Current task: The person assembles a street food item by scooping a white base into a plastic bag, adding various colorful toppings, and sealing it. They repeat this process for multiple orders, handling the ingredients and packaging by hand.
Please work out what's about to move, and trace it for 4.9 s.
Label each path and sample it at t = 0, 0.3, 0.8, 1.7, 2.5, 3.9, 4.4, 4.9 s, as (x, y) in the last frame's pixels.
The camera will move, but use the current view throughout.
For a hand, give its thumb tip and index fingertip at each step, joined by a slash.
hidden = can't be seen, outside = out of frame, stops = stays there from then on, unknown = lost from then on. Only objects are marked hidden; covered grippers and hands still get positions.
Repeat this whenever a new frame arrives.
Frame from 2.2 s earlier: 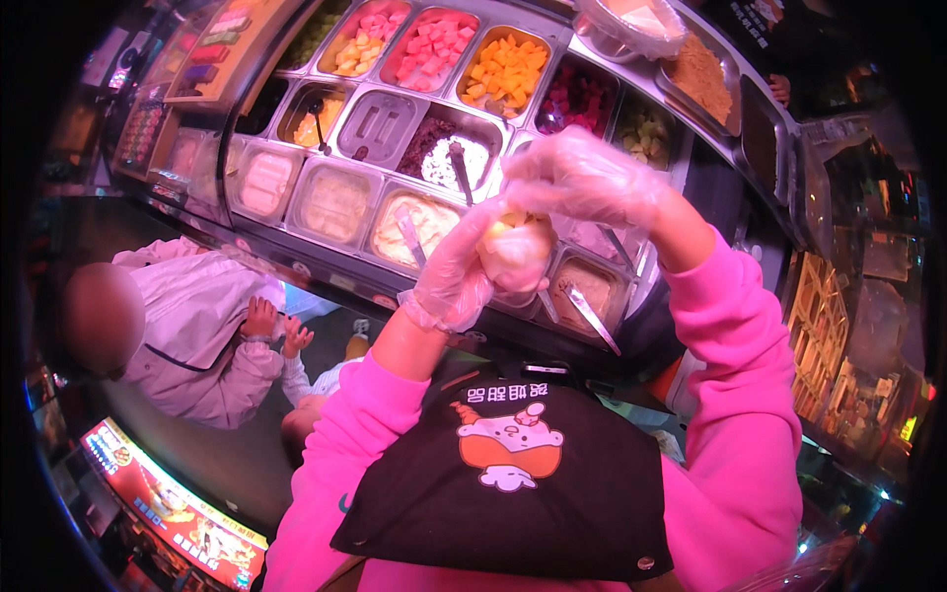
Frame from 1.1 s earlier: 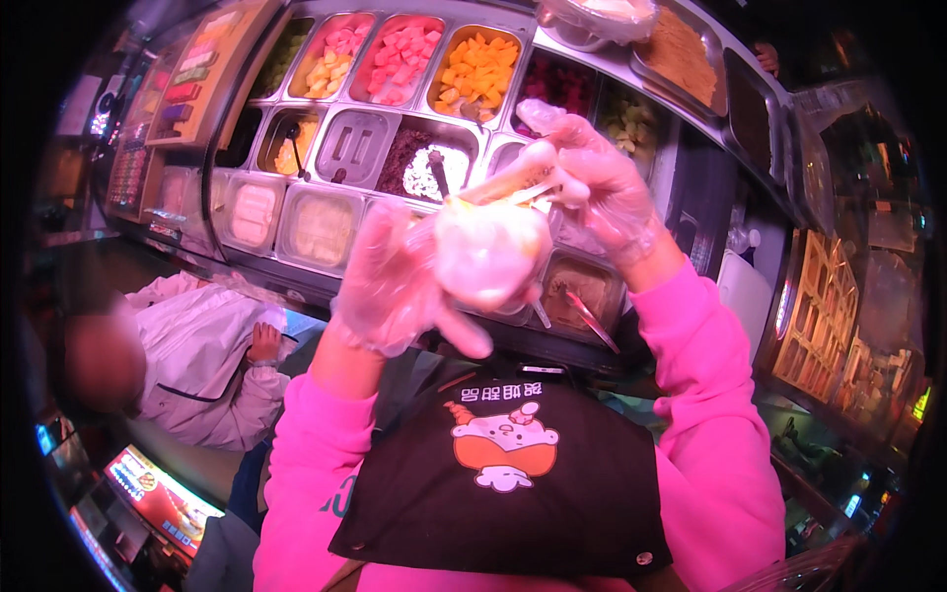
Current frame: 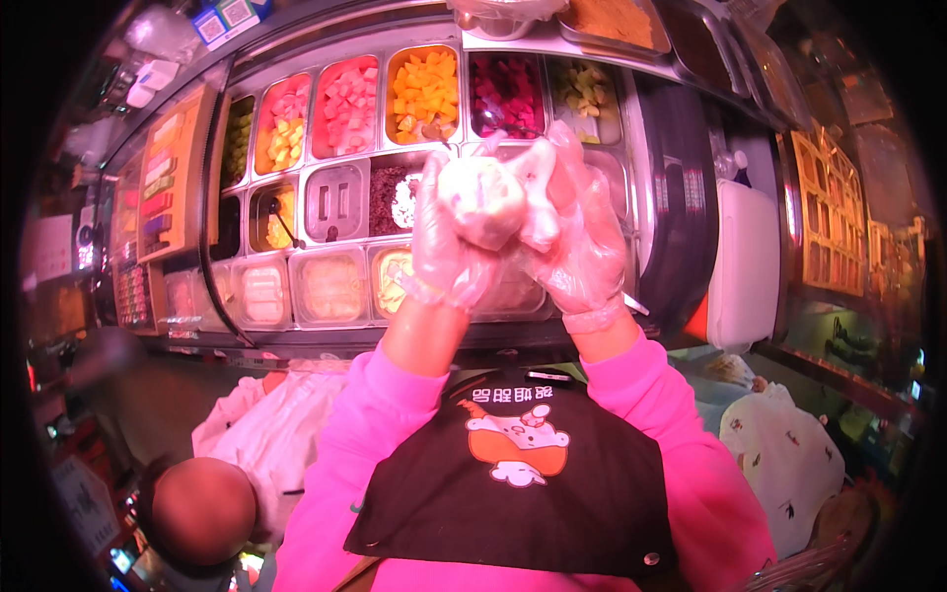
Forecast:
filled mochi ball: (482, 200) (473, 207) (463, 217) (630, 101) (577, 4) stops
left hand: (431, 158)/(478, 150) (434, 158)/(473, 158) (413, 172)/(455, 172) (666, 78)/(643, 33) outside (555, 45)/(549, 30) outside outside
right hand: (607, 183)/(562, 129) (517, 205)/(512, 160) (342, 298)/(333, 265) (671, 60)/(637, 55) outside outside/(596, 20) outside outside

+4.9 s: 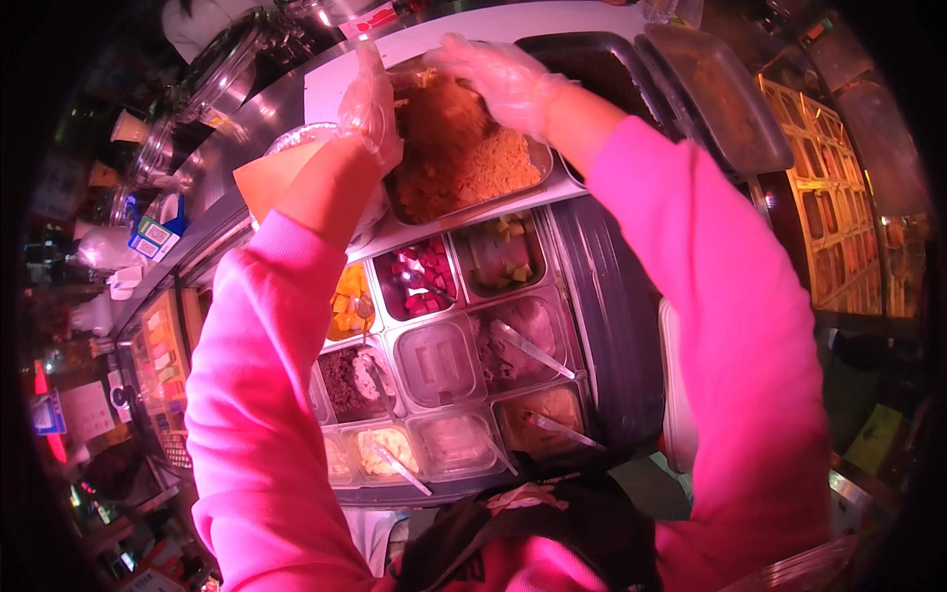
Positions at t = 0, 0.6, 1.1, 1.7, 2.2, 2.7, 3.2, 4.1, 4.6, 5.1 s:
filled mochi ball: (442, 114) (445, 113) (451, 113) (446, 117) (454, 116) (474, 93) (377, 69) (343, 188) (343, 188) (359, 192)
tan paper wrapper: (271, 178) (271, 178) (271, 178) (271, 178) (271, 178) (271, 178) (271, 178) (306, 212) (316, 186) (296, 211)
left hand: (366, 45)/(406, 80) (411, 65)/(412, 95) (385, 67)/(423, 83) (371, 80)/(413, 86) (384, 94)/(417, 97) (336, 34)/(408, 47) (220, 81)/(290, 76) (318, 147)/(317, 142) (296, 153)/(296, 155) (288, 153)/(293, 154)
right hand: (435, 38)/(433, 59) (470, 69)/(465, 93) (487, 47)/(469, 66) (497, 50)/(470, 70) (488, 65)/(473, 76) (516, 42)/(489, 45) (392, 5)/(378, 20) (341, 136)/(351, 124) (376, 111)/(388, 106) (371, 147)/(403, 128)

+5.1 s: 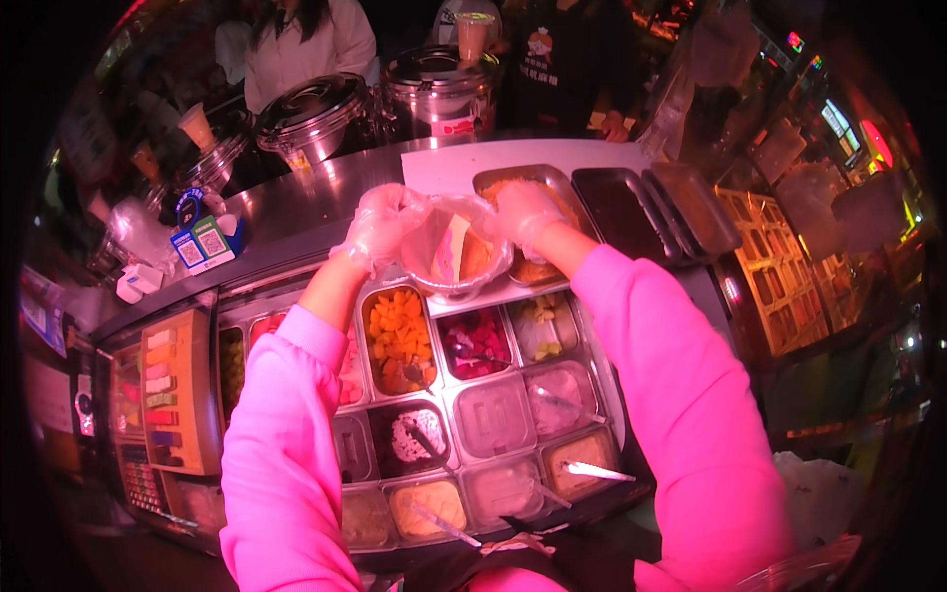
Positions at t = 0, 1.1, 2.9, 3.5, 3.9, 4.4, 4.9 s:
filled mochi ball: (468, 256) (451, 219) outside hidden hidden hidden hidden
tan paper wrapper: (451, 247) (451, 218) outside outside outside hidden hidden
purple cloth: hidden hidden hidden (691, 319) (691, 319) (664, 314) (715, 328)
left hand: (427, 207)/(424, 210) (428, 110)/(447, 134) outside (502, 576)/(512, 566) (647, 403)/(697, 397) (700, 362)/(723, 372) (722, 299)/(719, 294)
right hand: (486, 224)/(505, 216) (454, 136)/(450, 134) outside (568, 538)/(561, 527) (702, 314)/(702, 308) (673, 318)/(671, 311) (732, 306)/(720, 295)

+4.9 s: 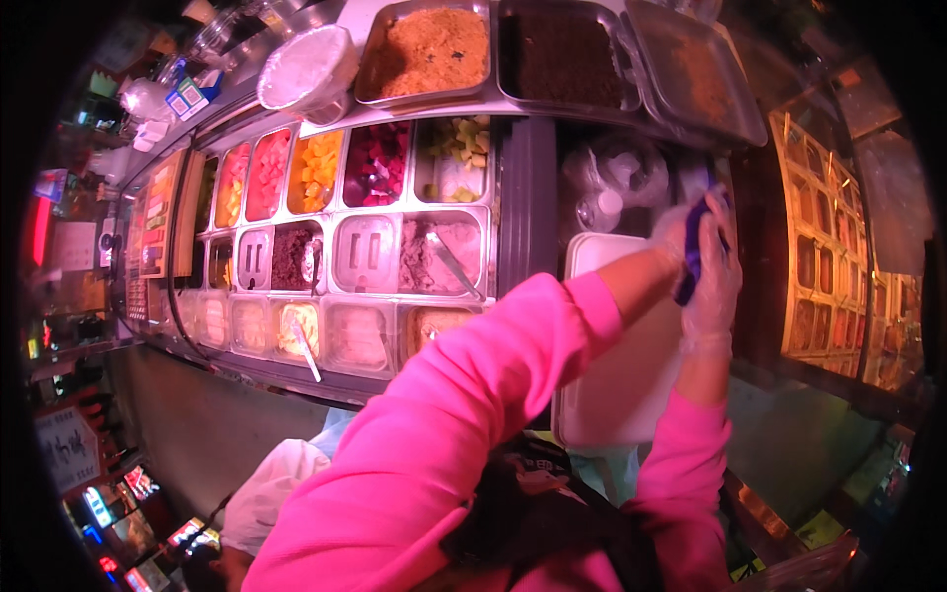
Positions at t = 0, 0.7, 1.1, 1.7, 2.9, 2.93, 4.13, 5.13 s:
purple cloth: (692, 252) (648, 204) stops
white foam box lid: (618, 343) (623, 342) (645, 356) (753, 351) stops
clear plastic sheet: hidden hidden hidden (656, 381) hidden hidden (666, 313) (661, 325)
left hand: (720, 217)/(722, 212) (580, 313)/(591, 324) (616, 294)/(617, 311) (636, 394)/(626, 349) (637, 368)/(641, 354) (635, 372)/(638, 358) (666, 353)/(672, 311) (655, 318)/(642, 293)
right hand: (707, 217)/(701, 196) (695, 255)/(710, 234) (533, 464)/(537, 443) (721, 348)/(708, 364) (658, 315)/(653, 311) (658, 314)/(653, 310) (651, 312)/(652, 301) (628, 325)/(624, 320)

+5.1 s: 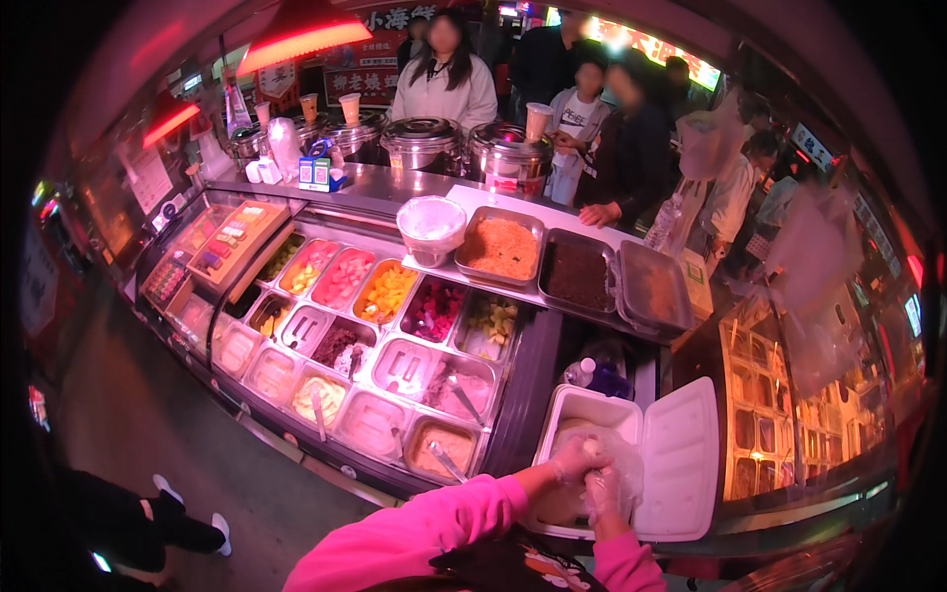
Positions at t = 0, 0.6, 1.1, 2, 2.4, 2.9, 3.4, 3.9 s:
clear plastic sheet: (613, 466) (605, 441) (606, 452) (606, 452) (606, 452) (606, 452) (600, 456) (596, 482)
white dough piece: (590, 447) (579, 445) (587, 452) (618, 476) (607, 460) (623, 483) (660, 563) outside
left hand: (608, 457)/(599, 443) (598, 459)/(592, 444) (589, 462)/(584, 455) (581, 470)/(596, 454) (603, 444)/(618, 446) (608, 451)/(606, 467) (623, 429)/(630, 412) (611, 509)/(607, 497)
right hand: (586, 470)/(583, 467) (657, 405)/(655, 392) (598, 467)/(608, 461) (634, 458)/(623, 457) (600, 460)/(605, 444) (625, 465)/(617, 466) (701, 532)/(668, 546) (642, 575)/(631, 573)

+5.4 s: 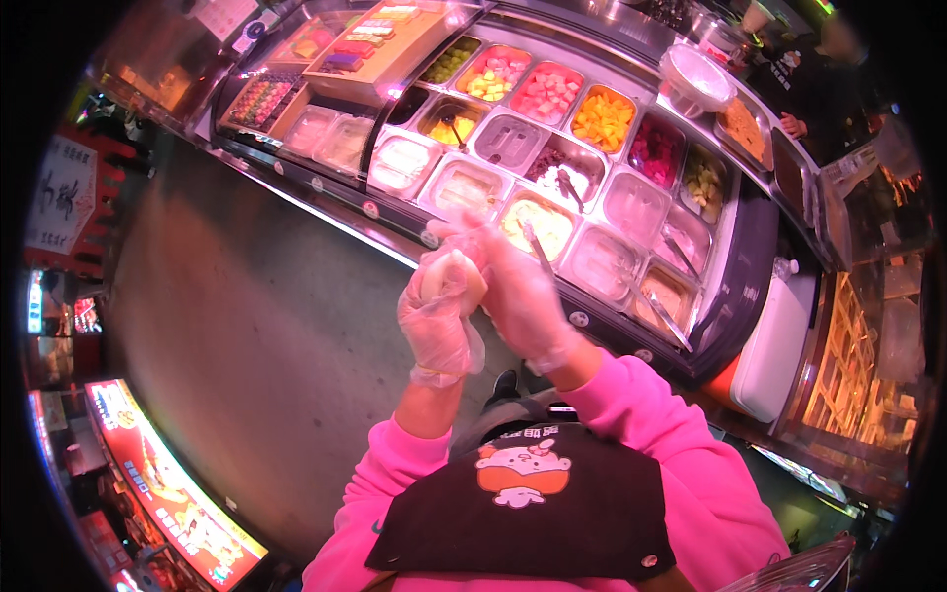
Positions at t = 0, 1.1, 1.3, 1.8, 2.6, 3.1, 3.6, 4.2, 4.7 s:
white dough piece: (451, 275) (570, 234) (581, 220) (628, 224) (643, 220) (631, 212) (638, 217) (652, 223) (661, 230)
metal spatula: (681, 255) (681, 255) (670, 241) (682, 286) (653, 273) (656, 261) (663, 258) (690, 262) (677, 259)
left hand: (461, 266)/(463, 242) (560, 234)/(582, 219) (569, 231)/(591, 215) (612, 208)/(626, 214) (632, 199)/(641, 211) (632, 209)/(629, 204) (636, 207)/(633, 201) (643, 222)/(655, 214) (666, 212)/(663, 217)
right hand: (493, 239)/(456, 225) (583, 212)/(560, 214) (658, 233)/(651, 246) (681, 289)/(682, 296) (655, 273)/(655, 277) (658, 264)/(658, 266) (661, 258)/(662, 261) (699, 266)/(693, 260) (687, 286)/(690, 270)

